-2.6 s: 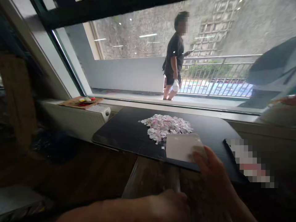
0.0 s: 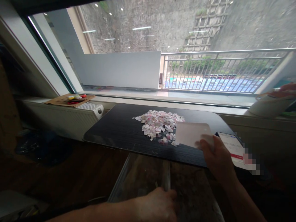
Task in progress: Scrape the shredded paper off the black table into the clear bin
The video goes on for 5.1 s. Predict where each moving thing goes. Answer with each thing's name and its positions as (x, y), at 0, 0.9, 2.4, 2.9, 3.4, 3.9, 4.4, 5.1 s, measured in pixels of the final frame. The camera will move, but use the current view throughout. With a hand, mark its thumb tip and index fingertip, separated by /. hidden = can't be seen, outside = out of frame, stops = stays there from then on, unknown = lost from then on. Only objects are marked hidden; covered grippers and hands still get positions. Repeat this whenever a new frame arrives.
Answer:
white plastic scraper: (193, 134) (196, 142) (187, 140) (188, 139) (186, 142) (184, 138) (191, 140) (193, 144)
clear plastic bin: (164, 186) (163, 186) (165, 187) (176, 188) (176, 188) (176, 188) (160, 187) (153, 188)
left hand: outside outside/(159, 221) outside outside outside outside (160, 210)/(158, 211) (154, 206)/(152, 209)
right hand: (201, 140)/(201, 137) (206, 144)/(205, 143) (196, 144)/(195, 140) (196, 144)/(195, 141) (196, 146)/(195, 144) (193, 142)/(192, 141) (201, 144)/(200, 141) (203, 146)/(200, 144)

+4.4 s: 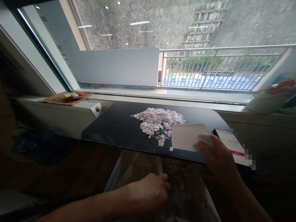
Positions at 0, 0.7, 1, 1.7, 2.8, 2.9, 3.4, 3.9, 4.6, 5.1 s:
white plastic scraper: (190, 137) (191, 140) (193, 143) (193, 136) (196, 135) (197, 136) (204, 139) (203, 141) (195, 142) (193, 144)
clear plastic bin: (159, 183) (152, 184) (151, 184) (150, 181) (157, 182) (157, 182) (157, 183) (157, 183) (180, 187) (181, 188)
left hand: (159, 204)/(156, 206) (153, 201)/(150, 204) (152, 201)/(150, 204) (153, 201)/(150, 204) (159, 205)/(155, 207) (159, 205)/(156, 207) (159, 205)/(155, 206) (158, 208)/(156, 207) (186, 221)/(182, 220) (186, 219)/(182, 220)
right hand: (199, 141)/(199, 138) (201, 143)/(198, 141) (205, 146)/(201, 144) (205, 147)/(200, 139) (202, 142)/(201, 141) (203, 142)/(202, 141) (210, 147)/(210, 144) (209, 149)/(209, 147) (202, 149)/(202, 150) (202, 149)/(201, 151)

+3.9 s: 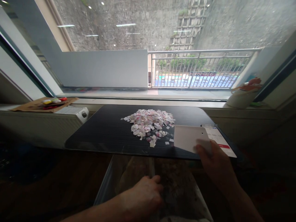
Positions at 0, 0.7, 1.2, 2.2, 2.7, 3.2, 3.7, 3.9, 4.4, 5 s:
white plastic scraper: (191, 138) (184, 139) (183, 141) (190, 138) (185, 136) (187, 137) (181, 139) (181, 140) (178, 142) (166, 136)
clear plastic bin: (151, 185) (174, 185) (174, 186) (174, 186) (174, 187) (175, 186) (174, 186) (174, 187) (174, 187) (166, 183)
left hand: (154, 210)/(151, 210) (181, 217)/(177, 217) (181, 216)/(177, 217) (179, 217)/(175, 217) (179, 218)/(176, 218) (179, 218)/(176, 218) (179, 216)/(176, 217) (180, 216)/(176, 216) (181, 216)/(178, 217) (171, 214)/(167, 215)
right hand: (197, 144)/(197, 143) (191, 145)/(191, 146) (190, 146)/(191, 147) (197, 144)/(197, 143) (191, 142)/(191, 141) (193, 142)/(193, 141) (187, 142)/(187, 143) (187, 144)/(186, 144) (185, 146)/(185, 146) (174, 140)/(174, 140)

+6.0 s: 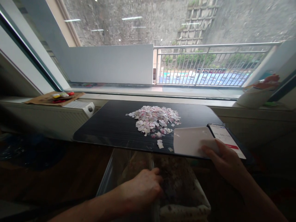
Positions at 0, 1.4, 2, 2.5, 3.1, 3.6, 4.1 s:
white plastic scraper: (193, 141) (195, 140) (195, 140) (192, 139) (185, 137) (187, 139) (182, 135)
right hand: (203, 145)/(202, 147) (205, 145)/(203, 145) (205, 145)/(203, 146) (202, 144)/(201, 145) (193, 142)/(193, 142) (195, 144)/(193, 144) (191, 141)/(190, 139)

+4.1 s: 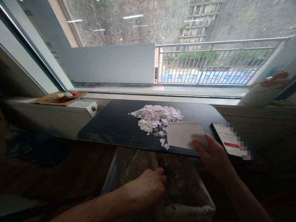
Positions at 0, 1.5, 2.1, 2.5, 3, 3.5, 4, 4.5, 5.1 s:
white plastic scraper: (185, 134) (187, 134) (179, 134) (180, 132) (178, 130) (179, 130) (183, 130) (177, 132) (178, 134)
clear plastic bin: (155, 179) (157, 179) (167, 180) (168, 180) (169, 179) (168, 179) (169, 179) (168, 180) (166, 180)
left hand: (158, 198)/(154, 200) (159, 198)/(155, 200) (170, 211)/(165, 212) (170, 211)/(166, 211) (170, 210)/(166, 210) (170, 211)/(166, 211) (169, 210)/(166, 210) (169, 210)/(166, 210) (164, 199)/(168, 202)
right hand: (195, 140)/(193, 138) (195, 138)/(195, 139) (189, 139)/(188, 138) (188, 137)/(189, 137) (184, 135)/(184, 133) (187, 135)/(186, 133) (189, 136)/(189, 135) (185, 136)/(185, 137) (183, 137)/(182, 136)

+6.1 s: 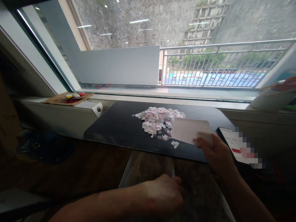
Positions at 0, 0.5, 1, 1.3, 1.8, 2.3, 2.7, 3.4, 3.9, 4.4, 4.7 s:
white plastic scraper: (191, 131) (196, 136) (200, 143) (200, 141) (194, 134) (200, 141) (203, 143) (203, 135) (206, 144) (205, 134) (195, 140)
clear plastic bin: (170, 182) (170, 183) (166, 183) (165, 183) (164, 183) (165, 183) (164, 183) (174, 186) (168, 185) (169, 185) (172, 185)
left hand: (170, 209)/(170, 210) (170, 210)/(169, 212) (166, 206)/(164, 205) (165, 204)/(164, 204) (164, 205)/(163, 205) (164, 205)/(164, 204) (164, 205)/(163, 205) (172, 214)/(171, 214) (167, 208)/(165, 209) (171, 210)/(167, 211) (171, 211)/(172, 212)
right hand: (197, 137)/(196, 137) (204, 143)/(203, 141) (209, 148)/(208, 146) (209, 147)/(208, 146) (203, 141)/(200, 139) (212, 145)/(209, 145) (213, 148)/(211, 149) (211, 140)/(210, 140) (216, 149)/(216, 150) (211, 141)/(212, 142) (200, 148)/(204, 150)

